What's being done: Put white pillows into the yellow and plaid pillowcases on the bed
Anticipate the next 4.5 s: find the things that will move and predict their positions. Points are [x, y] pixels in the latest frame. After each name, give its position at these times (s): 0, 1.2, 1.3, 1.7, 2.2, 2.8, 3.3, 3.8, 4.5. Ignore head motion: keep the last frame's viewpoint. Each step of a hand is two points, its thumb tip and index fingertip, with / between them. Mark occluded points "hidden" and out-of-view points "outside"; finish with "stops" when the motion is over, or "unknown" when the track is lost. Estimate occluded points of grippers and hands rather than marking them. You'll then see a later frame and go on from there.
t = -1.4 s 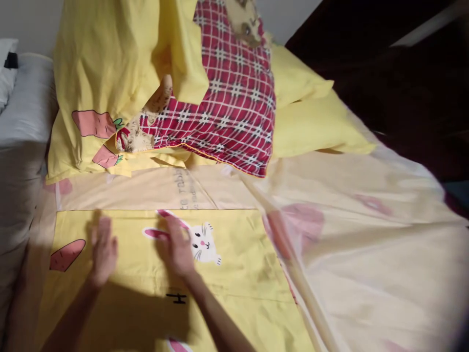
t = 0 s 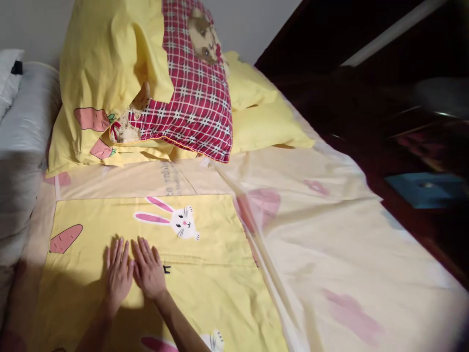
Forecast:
left hand: [126, 258]/[124, 241] [63, 318]/[65, 298] [59, 316]/[61, 297] [120, 318]/[119, 299] [71, 329]/[63, 312] [67, 290]/[58, 274] [112, 260]/[111, 243] [90, 252]/[82, 237] [74, 212]/[64, 203]
right hand: [139, 256]/[138, 239] [218, 304]/[222, 283] [237, 315]/[245, 294] [144, 328]/[141, 307] [227, 343]/[237, 322] [216, 293]/[221, 272] [161, 267]/[160, 249] [183, 255]/[189, 238] [214, 210]/[221, 197]

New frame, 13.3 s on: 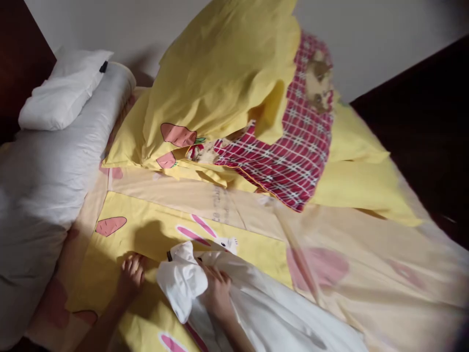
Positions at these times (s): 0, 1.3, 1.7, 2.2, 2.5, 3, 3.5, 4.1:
yellow bunny-print pillowcase: [147, 256] [138, 251] [129, 264] [161, 239] [169, 243] [174, 237] [190, 238] [175, 232]
white pillow: [260, 308] [245, 303] [236, 303] [244, 312] [246, 320] [249, 324] [246, 323] [246, 318]
left hand: [141, 270]/[144, 257] [143, 301]/[156, 308] [150, 309]/[157, 315] [143, 259]/[149, 249] [146, 254]/[153, 251] [150, 247]/[151, 248] [159, 256]/[160, 260] [149, 241]/[150, 237]
right hand: [197, 279]/[191, 258] [163, 269]/[162, 267] [168, 269]/[158, 253] [166, 278]/[159, 257] [157, 278]/[151, 261] [162, 317]/[163, 283] [157, 273]/[150, 260] [177, 284]/[168, 254]

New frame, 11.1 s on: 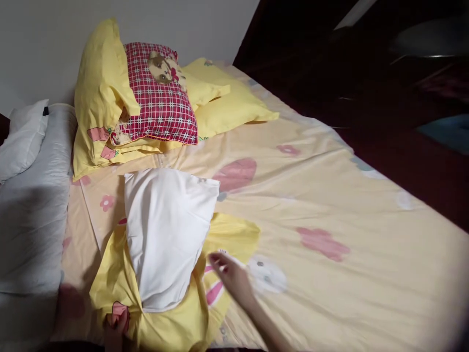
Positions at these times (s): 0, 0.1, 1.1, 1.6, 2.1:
yellow bunny-print pillowcase: [167, 315] [171, 323] [185, 328] [188, 322] [202, 331]
white pillow: [167, 233] [167, 233] [175, 236] [169, 229] [176, 245]
right hand: [210, 255]/[210, 255] [187, 281]/[185, 284] [217, 284]/[216, 295] [227, 272]/[222, 280] [249, 287]/[240, 290]

